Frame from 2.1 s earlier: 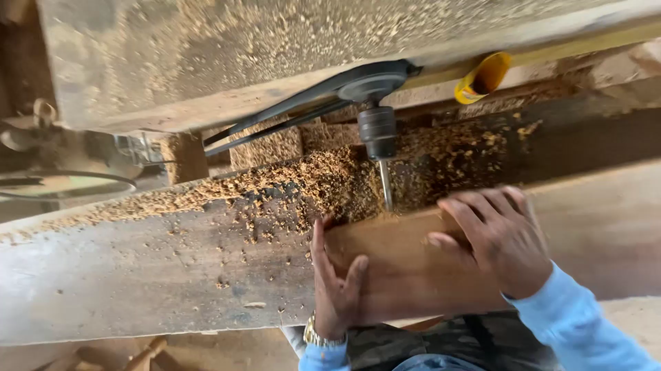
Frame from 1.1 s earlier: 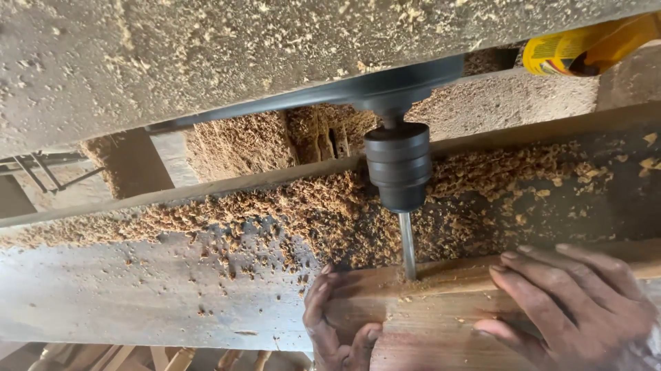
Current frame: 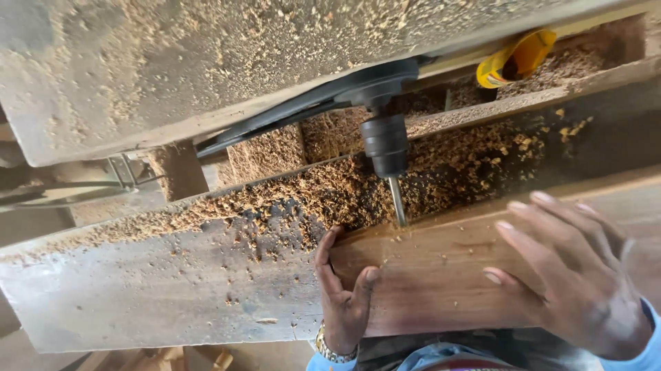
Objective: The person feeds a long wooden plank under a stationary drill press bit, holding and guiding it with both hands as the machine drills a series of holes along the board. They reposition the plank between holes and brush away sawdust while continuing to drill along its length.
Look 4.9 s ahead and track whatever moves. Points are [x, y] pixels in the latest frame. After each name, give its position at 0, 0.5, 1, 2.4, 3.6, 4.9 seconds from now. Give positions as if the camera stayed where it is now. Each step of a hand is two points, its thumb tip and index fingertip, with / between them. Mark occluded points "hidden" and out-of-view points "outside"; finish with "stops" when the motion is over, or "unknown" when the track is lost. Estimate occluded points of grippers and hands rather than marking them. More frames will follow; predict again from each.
long wooden plank: [506, 268] [528, 243] [542, 212] [525, 249] [554, 215] [589, 263]
left hand: [377, 269]/[331, 233] [378, 267]/[333, 227] [379, 245]/[337, 208] [378, 268]/[334, 232] [373, 257]/[327, 219] [388, 313]/[356, 283]
right hand: [488, 273]/[501, 228] [649, 259]/outside [642, 245]/[653, 238] [638, 268]/[646, 262] [641, 253]/[645, 258] [647, 287]/[653, 291]

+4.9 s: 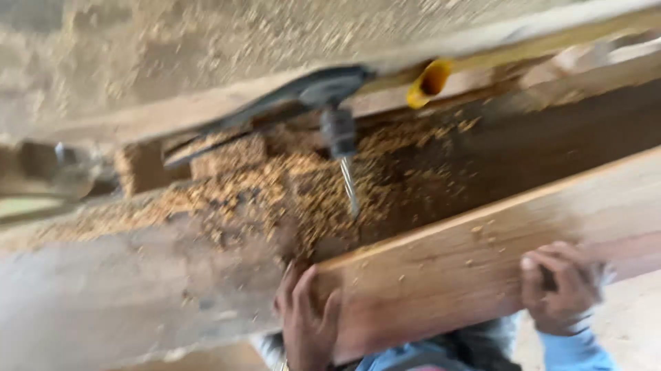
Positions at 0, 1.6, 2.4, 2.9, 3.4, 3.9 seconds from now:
long wooden plank: [501, 258] [463, 253] [515, 267] [517, 252] [640, 250] [536, 276]
left hand: [338, 294]/[310, 267] [300, 228]/[302, 198] outside outside/[236, 334] [353, 367]/[326, 319] [281, 337]/[257, 319]
right hand: [532, 255]/[536, 258] [556, 275]/[559, 268] [384, 186]/[378, 178] [655, 300]/outside [402, 370]/[400, 311] [392, 319]/[383, 272]

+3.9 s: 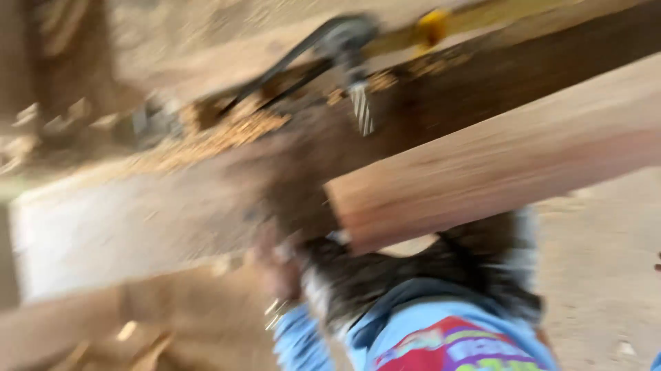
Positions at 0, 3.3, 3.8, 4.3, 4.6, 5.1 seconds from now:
long wooden plank: [501, 160] [433, 163] [421, 156] [400, 122] [393, 116] [407, 137]
left hand: [290, 240]/[270, 223] [335, 225]/[311, 216] [329, 220]/[309, 212] [325, 224]/[314, 217] [319, 225]/[315, 213] [326, 257]/[325, 239]

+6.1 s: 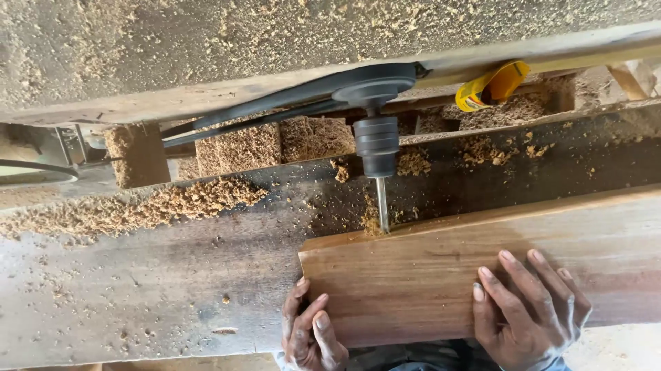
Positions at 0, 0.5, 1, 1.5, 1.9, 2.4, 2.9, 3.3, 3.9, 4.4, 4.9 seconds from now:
long wooden plank: [491, 273] [487, 245] [527, 260] [499, 293] [485, 292] [481, 293] [484, 282] [474, 276] [473, 282] [475, 261] [497, 275]
left hand: [318, 311]/[322, 296] [315, 274]/[318, 263] [356, 243]/[329, 205] [356, 304]/[326, 270] [347, 298]/[326, 275] [351, 314]/[329, 293] [343, 293]/[327, 276] [343, 302]/[315, 276] [313, 354]/[312, 339] [306, 327]/[310, 309] [368, 289]/[326, 246]
right hand: [479, 283]/[484, 275] [483, 261]/[490, 247] [465, 233]/[492, 191] [444, 313]/[456, 251] outside/[431, 292] [454, 352]/[423, 314] [451, 351]/[421, 304] [448, 347]/[419, 299] [445, 340]/[416, 295] [456, 333]/[418, 277] [460, 346]/[426, 290]

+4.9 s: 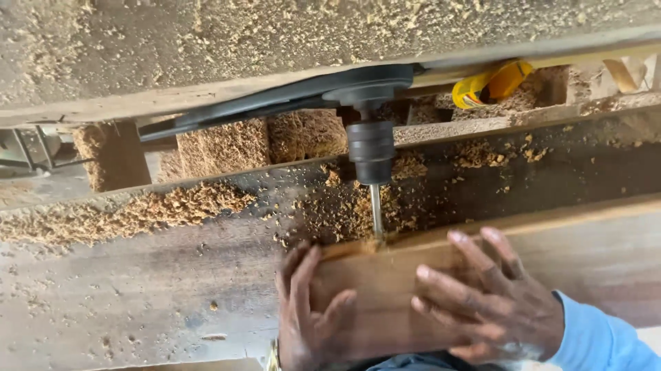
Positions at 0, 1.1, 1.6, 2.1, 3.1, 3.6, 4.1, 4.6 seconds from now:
long wooden plank: [491, 284] [482, 293] [470, 291] [457, 287] [469, 284] [471, 280] [474, 277] [482, 276]
left hand: [355, 293]/[311, 248] [335, 332]/[314, 315] [320, 341]/[296, 323] [323, 345]/[303, 317] [300, 349]/[305, 316] [292, 340]/[303, 311] [289, 330]/[300, 306] [292, 311]/[300, 294]
right hand: [447, 355]/[415, 299] [453, 364]/[425, 309] [443, 327]/[414, 296] [443, 323]/[411, 294] [438, 353]/[411, 298] [439, 358]/[410, 299] [444, 354]/[409, 297] [444, 357]/[430, 293]

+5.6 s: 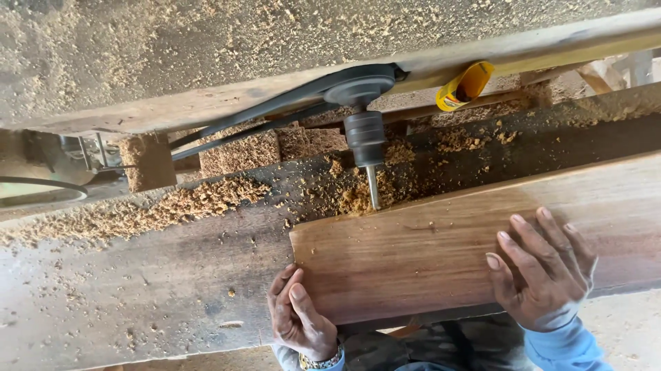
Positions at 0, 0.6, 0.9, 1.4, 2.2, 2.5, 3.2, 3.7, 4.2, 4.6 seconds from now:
long wooden plank: [483, 244] [483, 241] [483, 239] [482, 237] [485, 237] [501, 242] [538, 259] [523, 255] [487, 239] [478, 234]
left hand: [294, 285]/[299, 271] [292, 282]/[296, 267] [292, 281]/[298, 267] [290, 277]/[295, 265] [290, 275]/[295, 264] [300, 276]/[301, 262] [336, 267]/[316, 237] [312, 308]/[311, 277] [293, 301]/[304, 284] [292, 291]/[303, 278]
right hand: [493, 252]/[501, 238] [503, 243]/[503, 238] [507, 246]/[506, 242] [507, 240]/[506, 239] [509, 239]/[508, 237] [513, 240]/[513, 240] [505, 261]/[513, 251] [511, 249]/[512, 247] [498, 243]/[497, 242] [496, 240]/[496, 240]

